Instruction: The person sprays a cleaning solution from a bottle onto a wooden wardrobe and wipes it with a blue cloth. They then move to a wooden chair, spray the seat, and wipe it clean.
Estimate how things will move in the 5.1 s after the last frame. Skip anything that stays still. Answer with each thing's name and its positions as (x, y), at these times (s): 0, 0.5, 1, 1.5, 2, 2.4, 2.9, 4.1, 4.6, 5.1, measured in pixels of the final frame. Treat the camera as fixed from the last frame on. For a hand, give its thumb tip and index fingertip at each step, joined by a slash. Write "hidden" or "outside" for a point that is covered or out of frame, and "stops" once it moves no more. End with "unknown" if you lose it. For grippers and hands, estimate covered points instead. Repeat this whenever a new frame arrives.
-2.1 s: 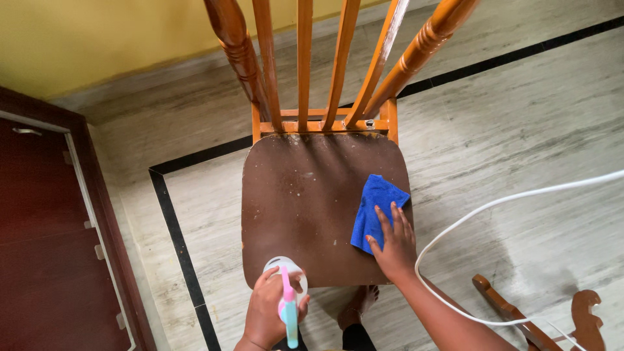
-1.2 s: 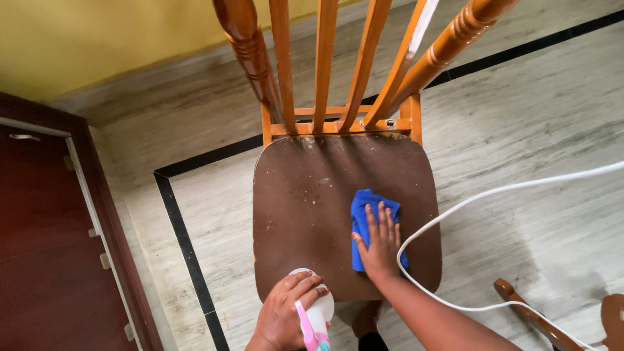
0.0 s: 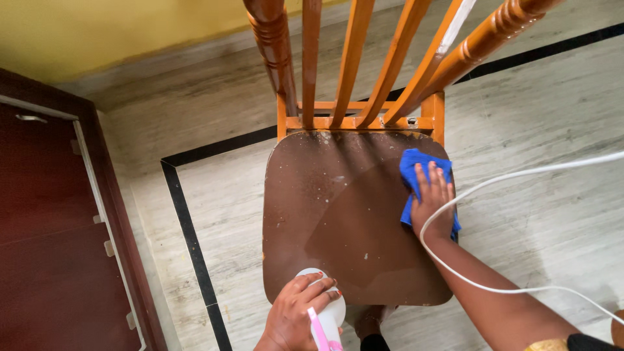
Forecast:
white spray bottle with pink and teal nozzle: (323, 310) (316, 304) (316, 300) (314, 298) (315, 298) (317, 301) (321, 303) (328, 311) stops
blue cloth: (427, 190) (392, 186) (301, 221) (290, 220) (294, 157) (317, 159) (370, 159) (438, 209) (437, 250) (427, 276)
left hand: (337, 329)/(336, 294) (334, 326)/(332, 293) (330, 312)/(331, 292) (325, 301)/(331, 292) (322, 302)/(330, 290) (338, 322)/(331, 289) (340, 322)/(332, 289) (347, 318)/(336, 287) (355, 311)/(336, 283) (351, 312)/(334, 285)
right hand: (414, 195)/(419, 164) (377, 191)/(386, 163) (309, 241)/(278, 223) (305, 230)/(268, 229) (295, 172)/(274, 144) (312, 173)/(297, 144) (363, 171)/(353, 142) (423, 219)/(428, 189) (426, 260)/(425, 231) (409, 286)/(419, 258)

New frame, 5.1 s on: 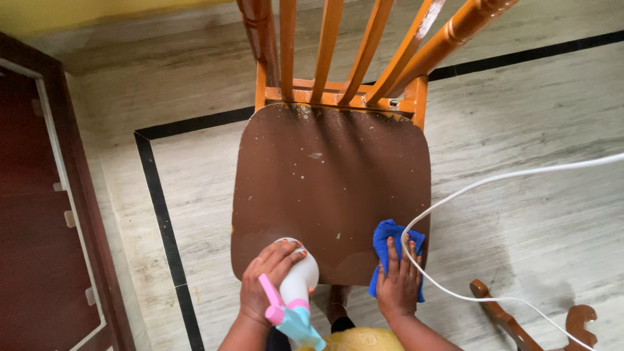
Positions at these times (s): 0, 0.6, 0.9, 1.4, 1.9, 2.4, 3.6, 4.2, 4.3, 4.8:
white spray bottle with pink and teal nozzle: (295, 280) (273, 303) (254, 318) (221, 345) outside (222, 345) (288, 283) (297, 276) (298, 275) (296, 270)
blue cloth: (398, 256) (349, 259) (324, 257) (270, 253) (228, 256) (248, 275) (380, 260) (373, 246) (373, 239) (398, 164)
left hand: (316, 282)/(302, 254) (290, 314)/(286, 281) (272, 333)/(269, 300) (236, 350)/(233, 325) outside/(222, 328) (236, 350)/(229, 317) (304, 285)/(299, 271) (321, 282)/(312, 274) (320, 281)/(311, 275) (315, 280)/(309, 273)
right hand: (380, 266)/(392, 237) (333, 267)/(344, 240) (309, 263)/(319, 237) (256, 263)/(256, 232) (227, 274)/(204, 252) (257, 295)/(223, 290) (375, 277)/(360, 248) (358, 258)/(351, 229) (356, 250)/(352, 221) (378, 168)/(386, 139)

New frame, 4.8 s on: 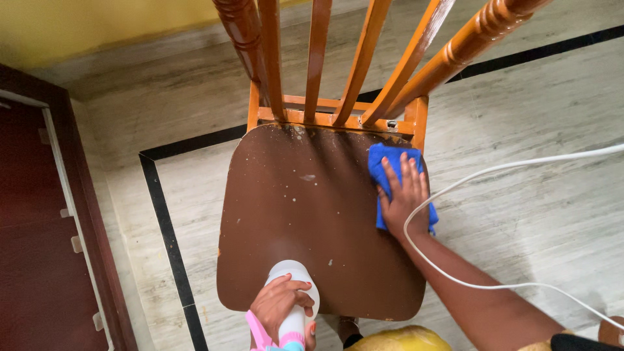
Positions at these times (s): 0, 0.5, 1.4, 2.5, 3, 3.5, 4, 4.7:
white spray bottle with pink and teal nozzle: (293, 304) (291, 300) (285, 300) (282, 307) (286, 309) (289, 310) (290, 316) (275, 342)
blue cloth: (399, 183) (395, 169) (269, 161) (306, 207) (390, 174) (398, 222) (377, 288) (458, 339)
left hand: (313, 315)/(307, 307) (313, 317)/(304, 312) (319, 320)/(306, 314) (309, 321)/(300, 314) (309, 321)/(301, 315) (309, 321)/(304, 312) (307, 319)/(305, 311) (295, 345)/(287, 327)
right hand: (379, 188)/(385, 158) (374, 172)/(384, 142) (254, 176)/(246, 143) (312, 225)/(281, 202) (376, 184)/(371, 154) (378, 229)/(385, 201) (369, 304)/(355, 275) (456, 337)/(434, 311)

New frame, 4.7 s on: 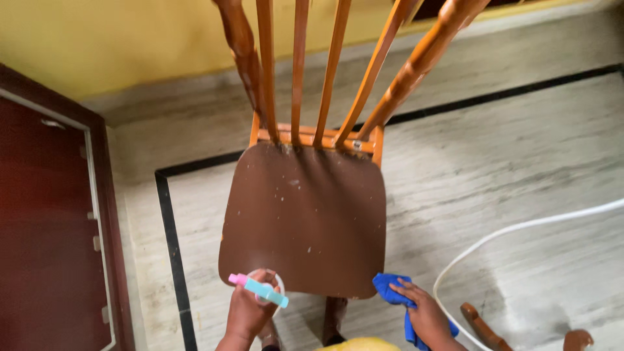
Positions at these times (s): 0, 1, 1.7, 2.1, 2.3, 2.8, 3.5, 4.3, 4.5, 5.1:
white spray bottle with pink and teal nozzle: (263, 289) outside hidden outside hidden hidden hidden outside outside (500, 198)
blue cloth: (409, 307) (517, 245) outside outside outside outside outside outside outside outside
left hand: (278, 292)/(273, 278) outside unknown
right hand: (409, 307)/(391, 285) (513, 236)/(511, 200) outside outside outside outside outside outside outside outside

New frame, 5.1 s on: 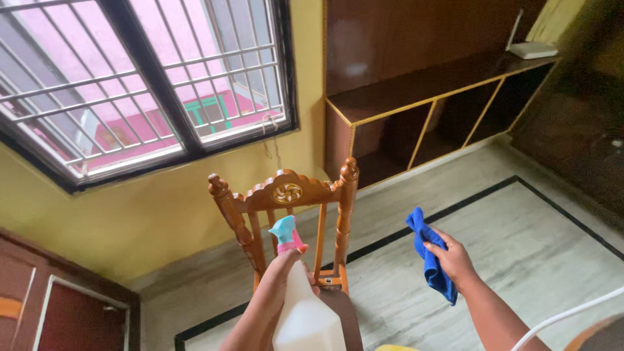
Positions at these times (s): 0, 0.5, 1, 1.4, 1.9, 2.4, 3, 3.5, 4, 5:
white spray bottle with pink and teal nozzle: (303, 309) (320, 281) (335, 310) (323, 340) outside (353, 292) (363, 272) (369, 269) (384, 301) outside
blue cloth: (431, 254) (394, 197) (363, 176) (363, 177) (363, 178) (362, 176) (356, 174) (359, 182) (356, 256) outside
wooden chair with brown seat: (300, 272) (300, 272) (300, 272) (301, 275) (298, 278) (300, 276) (299, 276) (299, 277) (274, 307) outside
left hand: (295, 246)/(302, 249) (297, 230)/(295, 232) (296, 270)/(294, 270) (280, 299)/(285, 302) (282, 308)/(285, 312) (308, 256)/(301, 261) (316, 239)/(317, 253) (321, 242)/(313, 248) (332, 286)/(321, 286) outside
right hand: (425, 244)/(426, 228) (387, 188)/(382, 177) (360, 168)/(350, 155) (350, 168)/(346, 156) (350, 170)/(347, 160) (349, 174)/(339, 165) (343, 177)/(332, 172) (345, 187)/(332, 182) (349, 275)/(326, 262) outside

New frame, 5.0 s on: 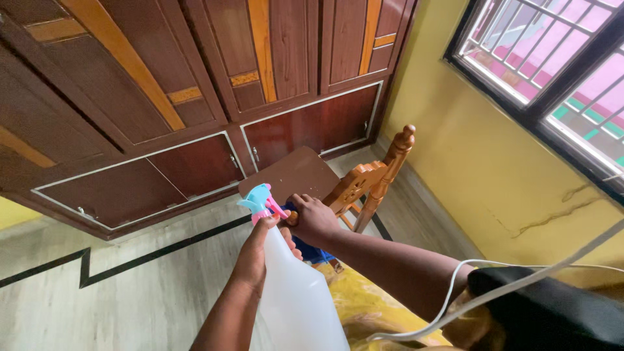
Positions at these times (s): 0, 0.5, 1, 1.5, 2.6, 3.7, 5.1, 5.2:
white spray bottle with pink and teal nozzle: (290, 280) (336, 277) (400, 274) (414, 276) (375, 309) (357, 333) (374, 312) (381, 308)
blue cloth: (305, 238) (343, 223) (422, 188) (426, 178) (383, 181) (348, 212) (358, 235) (368, 238)
left hand: (274, 216)/(288, 214) (304, 216)/(311, 210) (375, 224)/(365, 221) (396, 219)/(397, 225) (346, 256)/(347, 261) (325, 282)/(314, 269) (329, 258)/(339, 270) (338, 254)/(350, 270)
right hand: (285, 223)/(291, 203) (327, 221)/(316, 196) (409, 182)/(404, 159) (416, 166)/(411, 148) (366, 194)/(346, 169) (330, 229)/(312, 216) (343, 235)/(325, 216) (350, 233)/(332, 214)

